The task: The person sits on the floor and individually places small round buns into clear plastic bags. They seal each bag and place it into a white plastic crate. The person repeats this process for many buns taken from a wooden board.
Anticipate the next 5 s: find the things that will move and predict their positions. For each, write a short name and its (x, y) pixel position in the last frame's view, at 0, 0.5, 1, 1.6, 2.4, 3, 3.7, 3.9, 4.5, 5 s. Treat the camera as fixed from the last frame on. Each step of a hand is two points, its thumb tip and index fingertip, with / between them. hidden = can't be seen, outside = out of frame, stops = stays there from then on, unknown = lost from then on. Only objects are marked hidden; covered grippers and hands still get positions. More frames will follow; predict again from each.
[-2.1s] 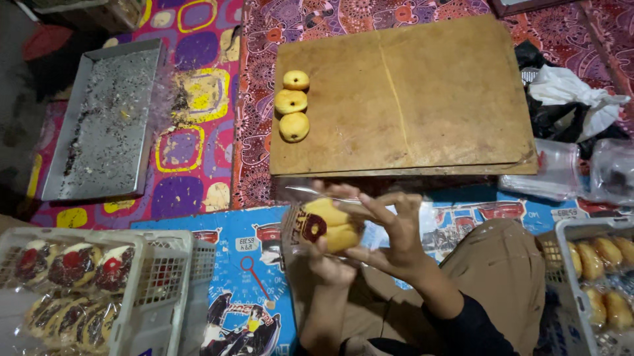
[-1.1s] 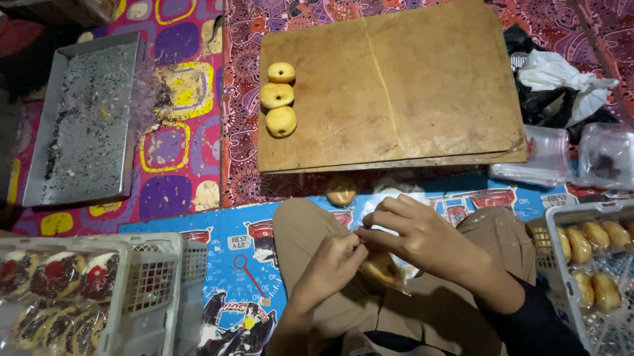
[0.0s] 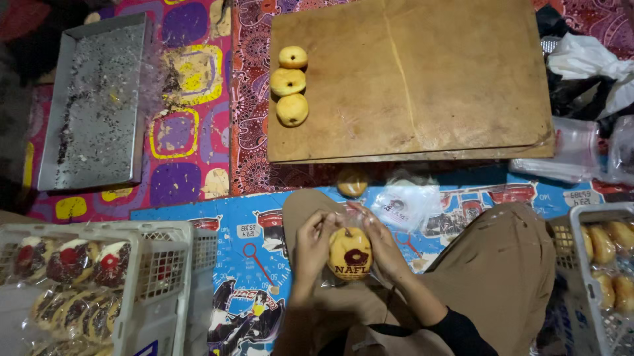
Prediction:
round bun in clear printed bag: (350, 251) (324, 213) (349, 187) stops
round yellow bun: (292, 110) (292, 110) (292, 110) (292, 110) (304, 147) (322, 196) (379, 270) (368, 261) (351, 220) (331, 248)
clear printed plastic bag: hidden (403, 206) (402, 194) (418, 194) (248, 179) (317, 193) (381, 273) (369, 261) (352, 219) (330, 242)
left hand: (331, 216)/(337, 218) (306, 223)/(305, 224) (344, 180)/(334, 182) (445, 236)/(454, 221) (222, 189)/(242, 171) (296, 192)/(307, 179) (366, 253)/(357, 258) (359, 246)/(361, 243) (315, 240)/(303, 216) (305, 223)/(308, 223)
right hand: (362, 222)/(353, 204) (352, 222)/(351, 228) (413, 201)/(416, 199) (419, 202)/(431, 180) (301, 157)/(325, 125) (333, 223)/(327, 215) (378, 255)/(367, 240) (405, 211)/(399, 203) (348, 240)/(364, 190) (360, 214)/(355, 218)

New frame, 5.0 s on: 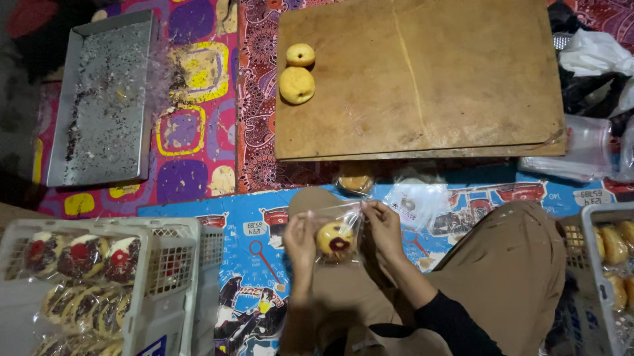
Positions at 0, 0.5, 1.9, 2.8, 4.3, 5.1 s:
round bun in clear printed bag: (355, 179) (355, 179) outside hidden hidden hidden
wrapped golden bun: (355, 186) hidden outside hidden hidden hidden
round yellow bun: (336, 240) (341, 195) outside hidden hidden hidden
large round yellow bun: (296, 85) (296, 85) (296, 85) (296, 85) (296, 85) (310, 176)
clear printed plastic bag: (336, 234) (341, 194) outside hidden hidden hidden
clear printed plastic bag: hidden (414, 199) (414, 199) (414, 199) (236, 186) (304, 173)
left hand: (310, 215)/(314, 215) (325, 200)/(320, 202) (391, 201)/(398, 200) (340, 207)/(331, 200) (203, 179)/(215, 172) (281, 183)/(274, 150)
right hand: (366, 207)/(361, 211) (353, 203)/(367, 191) outside outside (281, 111)/(313, 78) (309, 204)/(317, 152)

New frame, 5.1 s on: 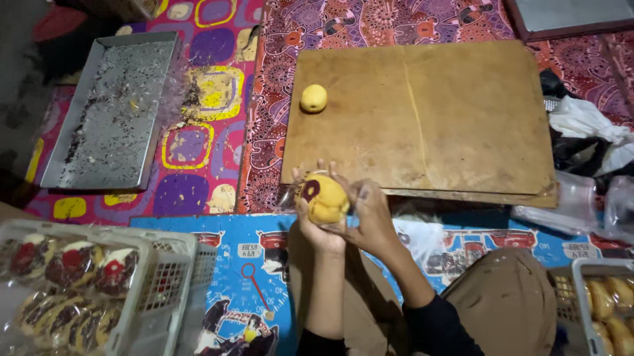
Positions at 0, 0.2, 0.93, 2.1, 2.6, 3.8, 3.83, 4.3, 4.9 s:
large round yellow bun: (325, 199) (333, 206) (425, 304) (354, 267) (329, 241) hidden hidden (366, 215) (366, 215)
small round yellow bun: (314, 98) (314, 98) (314, 98) (314, 98) (314, 98) (314, 98) (314, 98) (315, 116) (342, 192)
clear printed plastic bag: (319, 195) (331, 206) (426, 299) (354, 264) (329, 241) hidden hidden (366, 215) (366, 215)
clear printed plastic bag: hidden hidden hidden hidden (414, 233) (318, 181) (305, 179) (270, 182) (304, 191)
left hand: (301, 203)/(297, 171) (306, 200)/(316, 182) (413, 275)/(412, 270) (336, 237)/(336, 243) (315, 245)/(310, 251) (301, 172)/(308, 162) (284, 173)/(291, 165) (242, 180)/(256, 170) (281, 195)/(295, 170)
right hand: (326, 227)/(339, 177) (365, 238)/(369, 222) (428, 283)/(425, 260) (373, 230)/(365, 231) (355, 250)/(354, 255) (332, 226)/(317, 191) (326, 196)/(319, 174) (304, 123)/(320, 100) (345, 218)/(350, 187)

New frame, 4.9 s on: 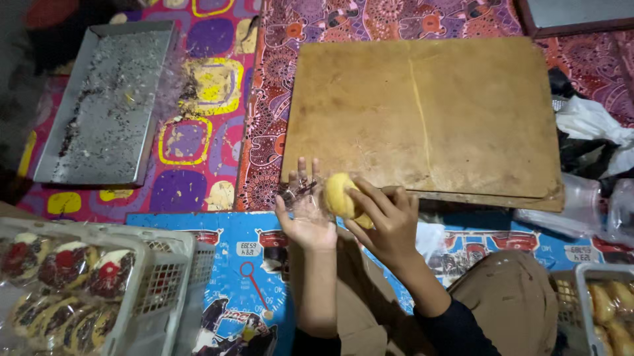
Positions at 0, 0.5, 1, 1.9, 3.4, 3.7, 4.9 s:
small round yellow bun: (342, 195) (364, 209) (367, 197) (403, 312) (392, 230) (376, 273) (371, 215)
clear printed plastic bag: (302, 194) (348, 200) (368, 199) (403, 304) (386, 227) (375, 268) (370, 215)
left hand: (277, 198)/(293, 172) (352, 230)/(318, 164) (364, 205)/(386, 182) (402, 284)/(395, 283) (366, 250)/(357, 218) (361, 247)/(364, 240) (363, 200)/(351, 205)
right hand: (345, 224)/(350, 191) (362, 237)/(387, 203) (382, 244)/(416, 230) (424, 290)/(417, 273) (397, 292)/(434, 234) (381, 277)/(389, 236) (369, 211)/(382, 212)

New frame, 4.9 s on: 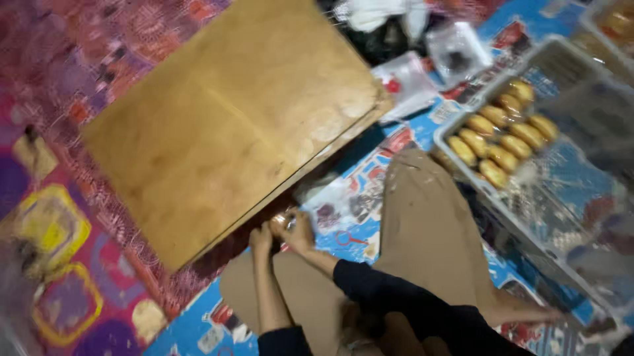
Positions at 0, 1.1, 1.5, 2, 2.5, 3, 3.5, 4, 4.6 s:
large round yellow bun: (283, 222) (501, 229) (493, 234) (493, 234) (493, 234) hidden hidden hidden hidden
small round yellow bun: (281, 222) (517, 217) (505, 224) (556, 140) (544, 127) hidden hidden hidden hidden
clear printed plastic bag: (283, 222) (501, 229) (493, 234) (493, 234) (493, 234) hidden hidden hidden hidden
clear printed plastic bag: (281, 222) (517, 217) (505, 224) (556, 140) (544, 127) hidden hidden hidden hidden
left hand: (268, 213)/(264, 223) (332, 244)/(336, 236) (328, 242)/(334, 236) (317, 247)/(321, 239) (350, 224)/(351, 221) (450, 52)/(449, 44) (428, 64)/(422, 67) (443, 10)/(444, 16) (405, 39)/(395, 27)
right hand: (275, 223)/(286, 213) (497, 245)/(507, 214) (490, 235)/(496, 213) (555, 154)/(570, 139) (534, 136)/(546, 124) outside outside (469, 31)/(469, 33) (476, 37)/(476, 29)

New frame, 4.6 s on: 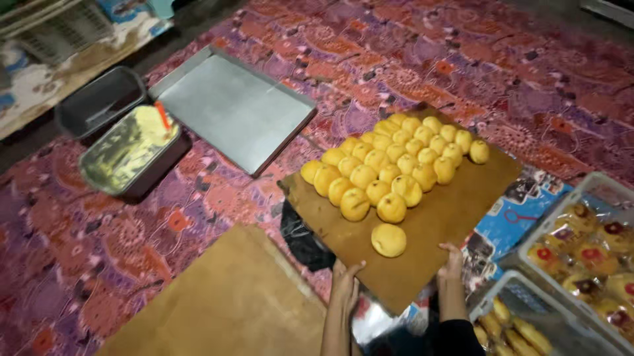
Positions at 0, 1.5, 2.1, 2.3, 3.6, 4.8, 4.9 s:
wooden board with rows of buns: (398, 198) outside outside stops
left hand: (364, 259)/(354, 239) outside outside outside outside outside outside
right hand: (441, 232)/(439, 220) outside (387, 301)/(394, 294) outside (403, 351)/(407, 349) outside outside

